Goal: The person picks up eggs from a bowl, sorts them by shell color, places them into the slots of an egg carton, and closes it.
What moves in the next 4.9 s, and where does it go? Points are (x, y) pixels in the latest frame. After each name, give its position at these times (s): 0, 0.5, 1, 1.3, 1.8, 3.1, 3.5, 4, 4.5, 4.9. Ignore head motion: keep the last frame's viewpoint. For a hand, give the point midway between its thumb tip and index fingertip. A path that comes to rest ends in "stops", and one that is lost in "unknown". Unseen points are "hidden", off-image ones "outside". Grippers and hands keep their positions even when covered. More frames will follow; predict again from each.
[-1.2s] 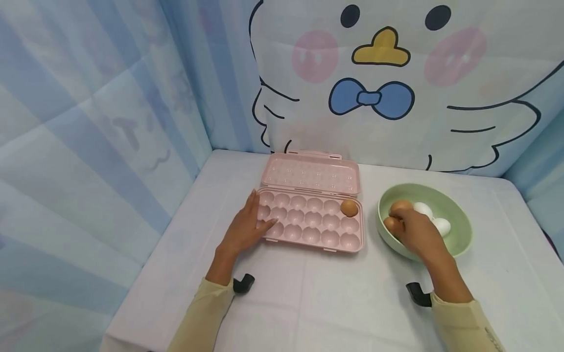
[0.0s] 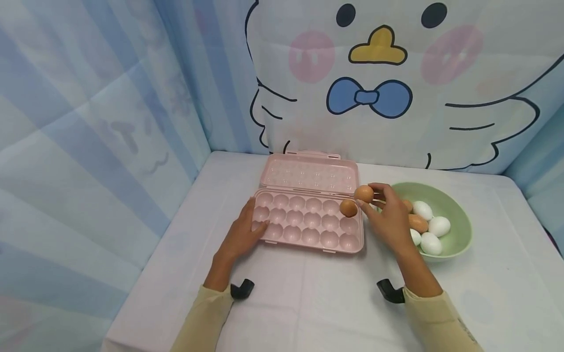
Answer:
brown egg: (364, 195) (340, 194) (335, 199) (333, 200) (332, 204) stops
right hand: (364, 193) (339, 192) (334, 197) (332, 199) (331, 202) (354, 194) (393, 195) (413, 207) (411, 215) (409, 218)

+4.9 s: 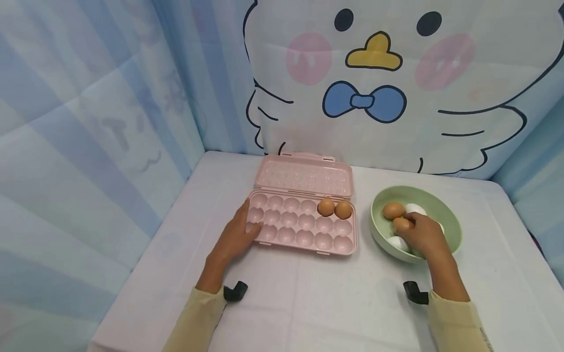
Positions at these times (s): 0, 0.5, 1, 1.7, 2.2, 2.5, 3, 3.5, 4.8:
brown egg: (403, 225) (404, 223) (408, 217) (407, 206) (389, 194) (373, 190) (343, 189) (325, 191) (309, 204)
right hand: (402, 221) (402, 221) (404, 215) (404, 202) (387, 189) (370, 187) (340, 186) (323, 188) (307, 204)

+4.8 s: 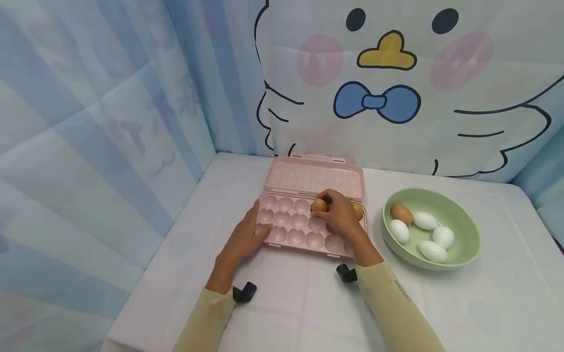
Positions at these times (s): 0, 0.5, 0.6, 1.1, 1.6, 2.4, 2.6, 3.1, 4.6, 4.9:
brown egg: (402, 214) (402, 214) (402, 214) (402, 214) (402, 214) (402, 214) (402, 214) (402, 212) (403, 206) (404, 202)
right hand: (316, 206) (316, 206) (316, 206) (318, 204) (340, 191) (413, 209) (419, 212) (404, 209) (401, 205) (402, 197)

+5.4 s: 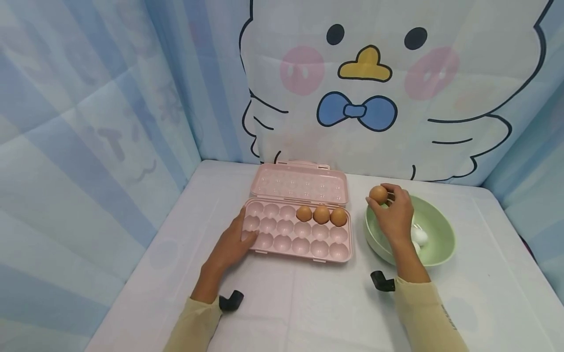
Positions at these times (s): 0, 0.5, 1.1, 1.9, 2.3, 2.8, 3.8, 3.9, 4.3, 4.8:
brown egg: (379, 195) (355, 192) (333, 191) (293, 199) (290, 206) (288, 210) stops
right hand: (375, 192) (353, 188) (330, 188) (290, 199) (286, 207) (286, 208) (317, 198) (329, 196) (381, 198) (411, 210)

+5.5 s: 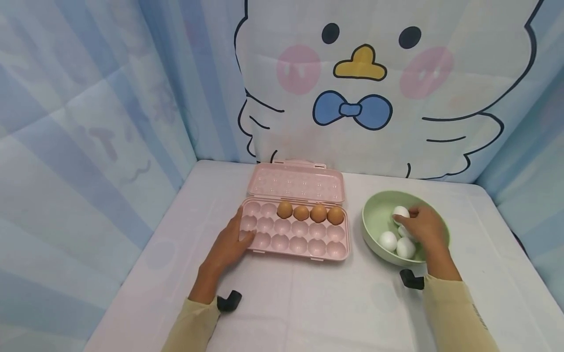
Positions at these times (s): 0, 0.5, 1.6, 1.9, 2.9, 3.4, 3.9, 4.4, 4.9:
white egg: (401, 215) (399, 215) (393, 207) (383, 201) (336, 222) (335, 230) stops
right hand: (403, 214) (401, 216) (389, 206) (380, 200) (333, 221) (334, 229) (334, 230) (334, 229) (337, 223)

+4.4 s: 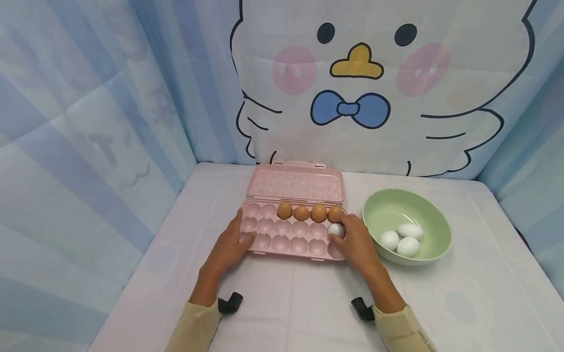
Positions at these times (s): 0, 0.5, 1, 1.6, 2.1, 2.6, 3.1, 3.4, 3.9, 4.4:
white egg: (411, 232) (411, 232) (411, 232) (411, 232) (409, 231) (404, 229) (404, 218) (395, 211) (370, 204) (336, 211)
right hand: (334, 229) (337, 223) (373, 214) (407, 220) (409, 226) (406, 229) (405, 219) (396, 210) (369, 205) (336, 212)

